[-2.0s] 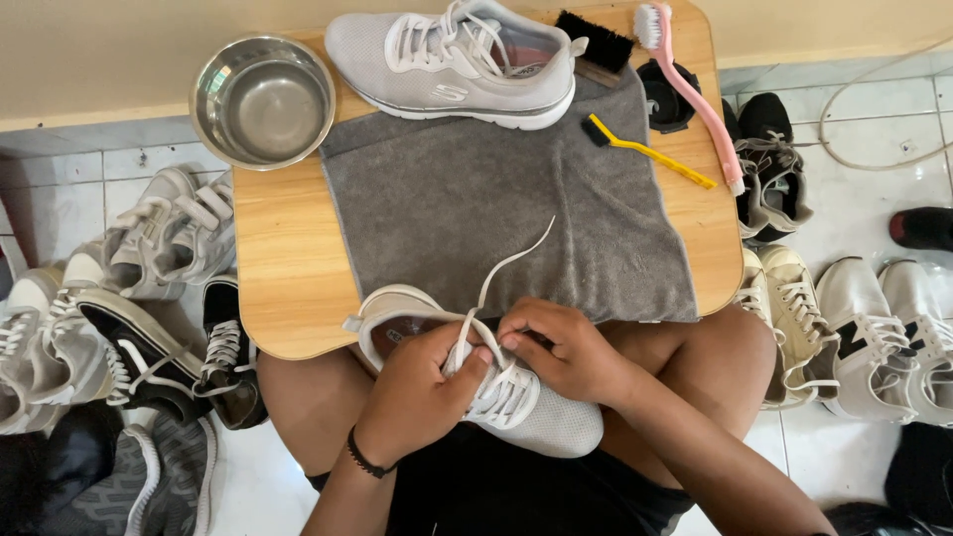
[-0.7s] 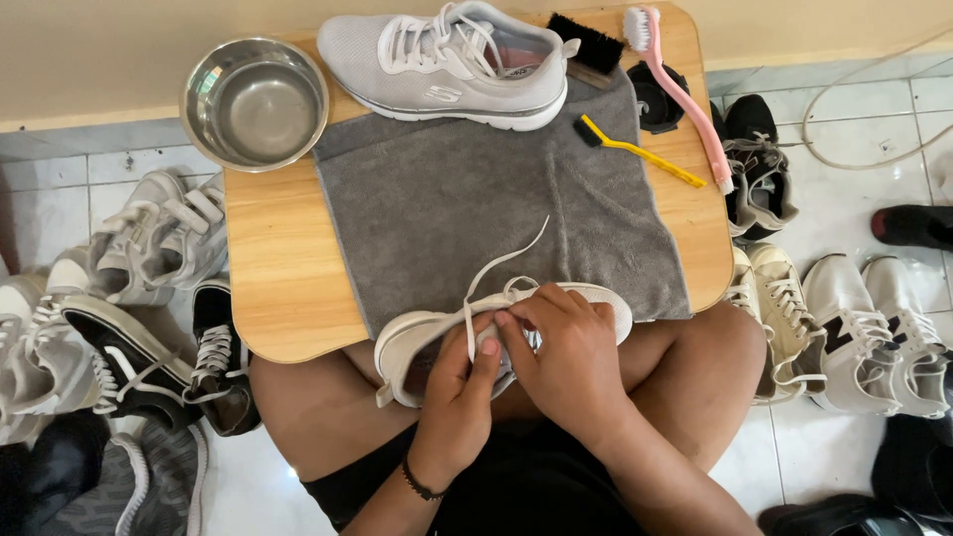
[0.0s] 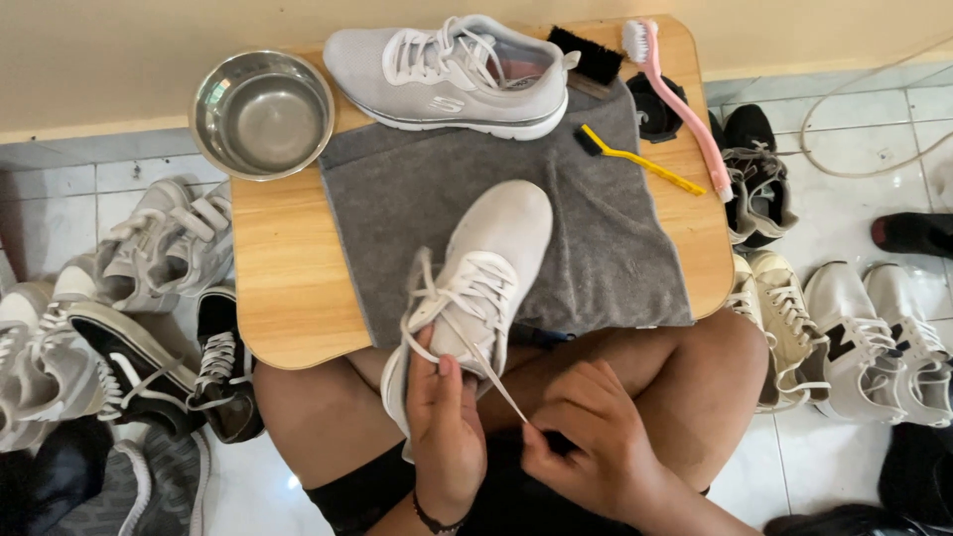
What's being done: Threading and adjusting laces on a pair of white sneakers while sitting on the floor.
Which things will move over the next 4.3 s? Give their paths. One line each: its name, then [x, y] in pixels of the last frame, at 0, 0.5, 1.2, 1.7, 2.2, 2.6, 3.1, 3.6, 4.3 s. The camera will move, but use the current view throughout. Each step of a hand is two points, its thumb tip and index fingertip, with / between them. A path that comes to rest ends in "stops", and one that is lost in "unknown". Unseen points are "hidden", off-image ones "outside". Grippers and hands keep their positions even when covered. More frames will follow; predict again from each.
white mesh sneaker: [474, 298] [435, 270] [479, 287] [475, 287] [447, 263] [448, 282] [468, 328] [475, 325] [453, 317]
white shoelace: [465, 320] [450, 318] [470, 318] [462, 325] [441, 324] [444, 328] [490, 362] [488, 349] [447, 313]
left hand: [446, 365]/[442, 315] [407, 361]/[392, 311] [451, 397]/[435, 345] [439, 386]/[423, 335] [424, 380]/[387, 318] [404, 332]/[397, 295] [468, 284]/[462, 301] [469, 298]/[497, 253] [352, 353]/[371, 359]
right hand: [525, 430]/[535, 432] [610, 428]/[628, 439] [541, 399]/[545, 361] [488, 405]/[492, 390] [567, 376]/[558, 374] [587, 448]/[586, 446] [643, 514]/[596, 522] [505, 396]/[505, 371] [502, 272]/[493, 262]

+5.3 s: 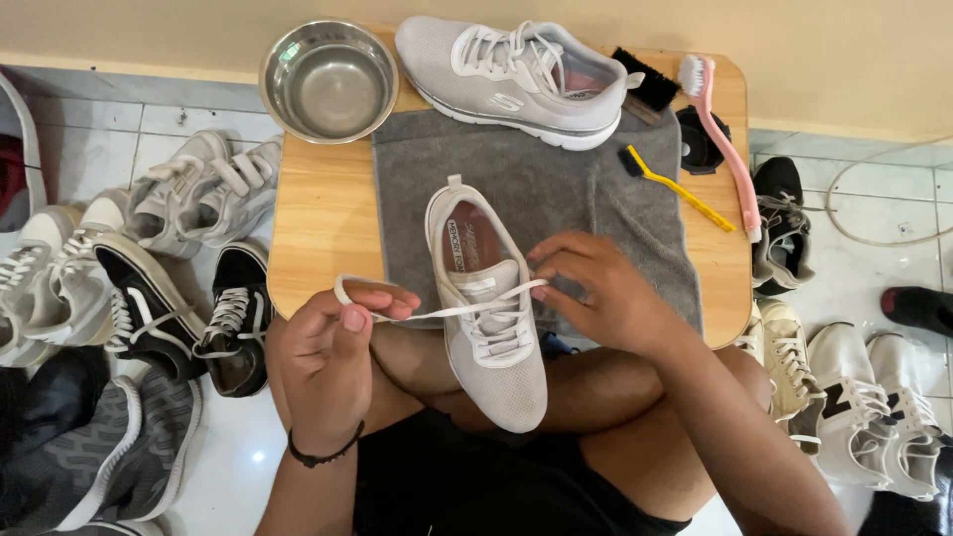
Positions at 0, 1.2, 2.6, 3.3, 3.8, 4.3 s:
white mesh sneaker: [488, 310] [498, 328] [524, 320] stops
white shoelace: [484, 308] [500, 317] [533, 311] [534, 309] [533, 308] [529, 321]
left hand: [362, 312]/[383, 305] [492, 277]/[464, 296] [403, 214]/[412, 227] [389, 226]/[398, 219] [372, 205]/[380, 217] [361, 254]/[356, 267]
right hand: [539, 296]/[539, 288] [527, 308]/[543, 326] [598, 307]/[587, 314] [614, 314]/[605, 296] [683, 332]/[662, 306] [722, 347]/[719, 334]

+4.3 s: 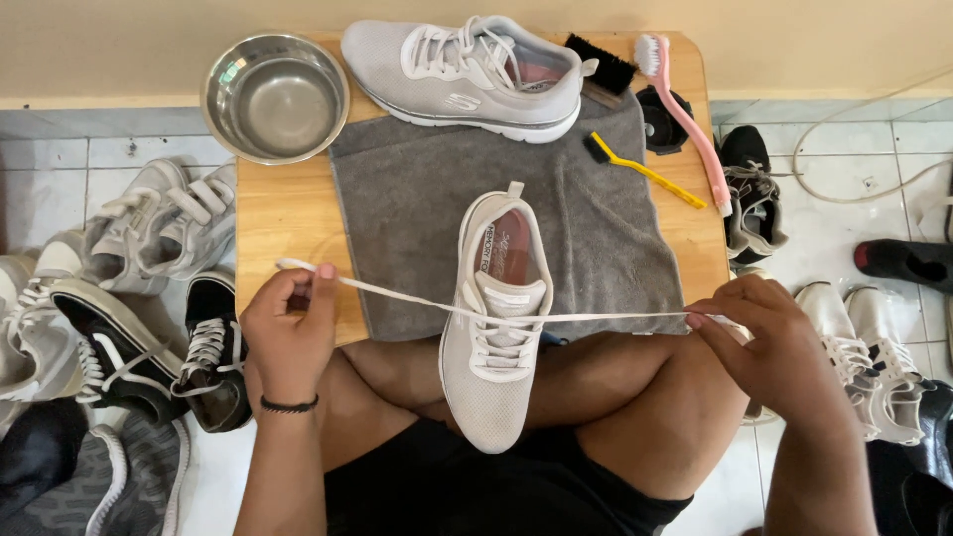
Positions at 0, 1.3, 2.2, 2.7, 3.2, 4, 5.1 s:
white shoelace: [503, 320] [500, 320] [537, 325] [538, 331] [523, 322] [536, 293] [482, 325]
left hand: [324, 270]/[321, 283] [391, 272]/[376, 271] [537, 312]/[531, 317] [533, 318]/[538, 308] [520, 293]/[516, 297] [496, 41]/outside [397, 329]/[407, 328]
right hand: [695, 325]/[691, 313] [693, 328]/[703, 321] [573, 328]/[575, 319] [553, 322]/[552, 318] [560, 325]/[534, 290] [552, 320]/[529, 291] [531, 319]/[525, 287]

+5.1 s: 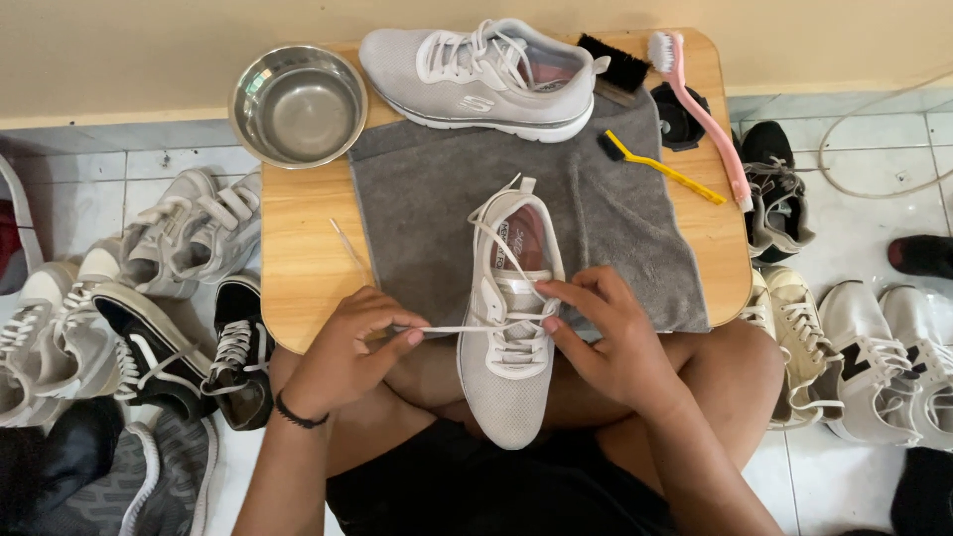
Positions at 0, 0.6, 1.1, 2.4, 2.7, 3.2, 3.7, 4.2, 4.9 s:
white shoelace: [499, 328] [495, 326] [498, 327] [509, 314] [505, 319] [505, 318] [508, 312] [506, 289] [512, 289]
left hand: [416, 332]/[426, 331] [280, 324]/[280, 313] [200, 276]/[125, 260] [489, 306]/[484, 318] [490, 309]/[487, 305] [489, 314]/[494, 301] [505, 299]/[512, 274] [475, 272]/[502, 274] [495, 296]/[500, 272]
right hand: [547, 321]/[540, 290] [553, 320]/[540, 293] [552, 319]/[537, 288] [517, 313]/[507, 302] [513, 312]/[505, 300] [515, 312]/[508, 300] [515, 302]/[507, 293] [640, 135]/[640, 132] [626, 66]/[624, 28]

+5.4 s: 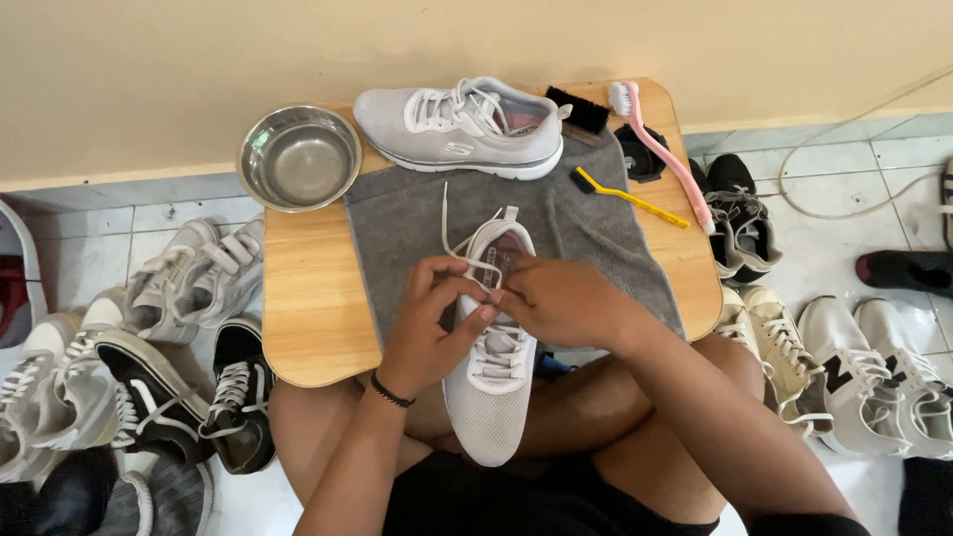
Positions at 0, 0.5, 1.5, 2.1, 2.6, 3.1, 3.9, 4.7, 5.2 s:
white mesh sneaker: [491, 342] [498, 346] [502, 351] [517, 353] [525, 331] stops
white shoelace: [496, 320] [504, 326] [506, 331] [520, 333] [528, 316] [530, 309] stops
left hand: [494, 308]/[483, 302] [493, 325]/[484, 296] [525, 372]/[478, 316] [496, 350]/[475, 307] [504, 329]/[478, 279] [509, 302]/[514, 273] [524, 328]/[508, 281] [511, 318]/[510, 283] [515, 323]/[511, 284]
right hand: [501, 287]/[524, 311] [512, 320]/[519, 325] [517, 328]/[534, 324] [537, 317]/[546, 320] [544, 317]/[551, 303] [562, 310]/[556, 300] [568, 311]/[551, 295] [586, 299]/[554, 293] [584, 298]/[556, 294]

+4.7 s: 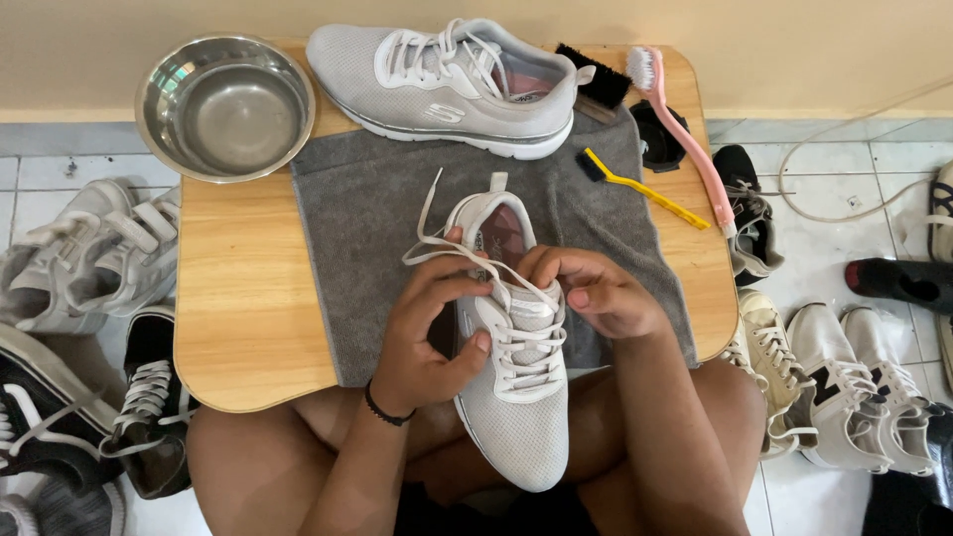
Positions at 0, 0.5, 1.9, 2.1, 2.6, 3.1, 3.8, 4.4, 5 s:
right hand: [578, 304]/[540, 295] [576, 303]/[541, 296] [558, 339]/[531, 296] [549, 351]/[524, 294] [553, 341]/[532, 301] [558, 317]/[536, 303] [544, 300]/[524, 292] [551, 283]/[527, 300] [547, 299]/[521, 294]

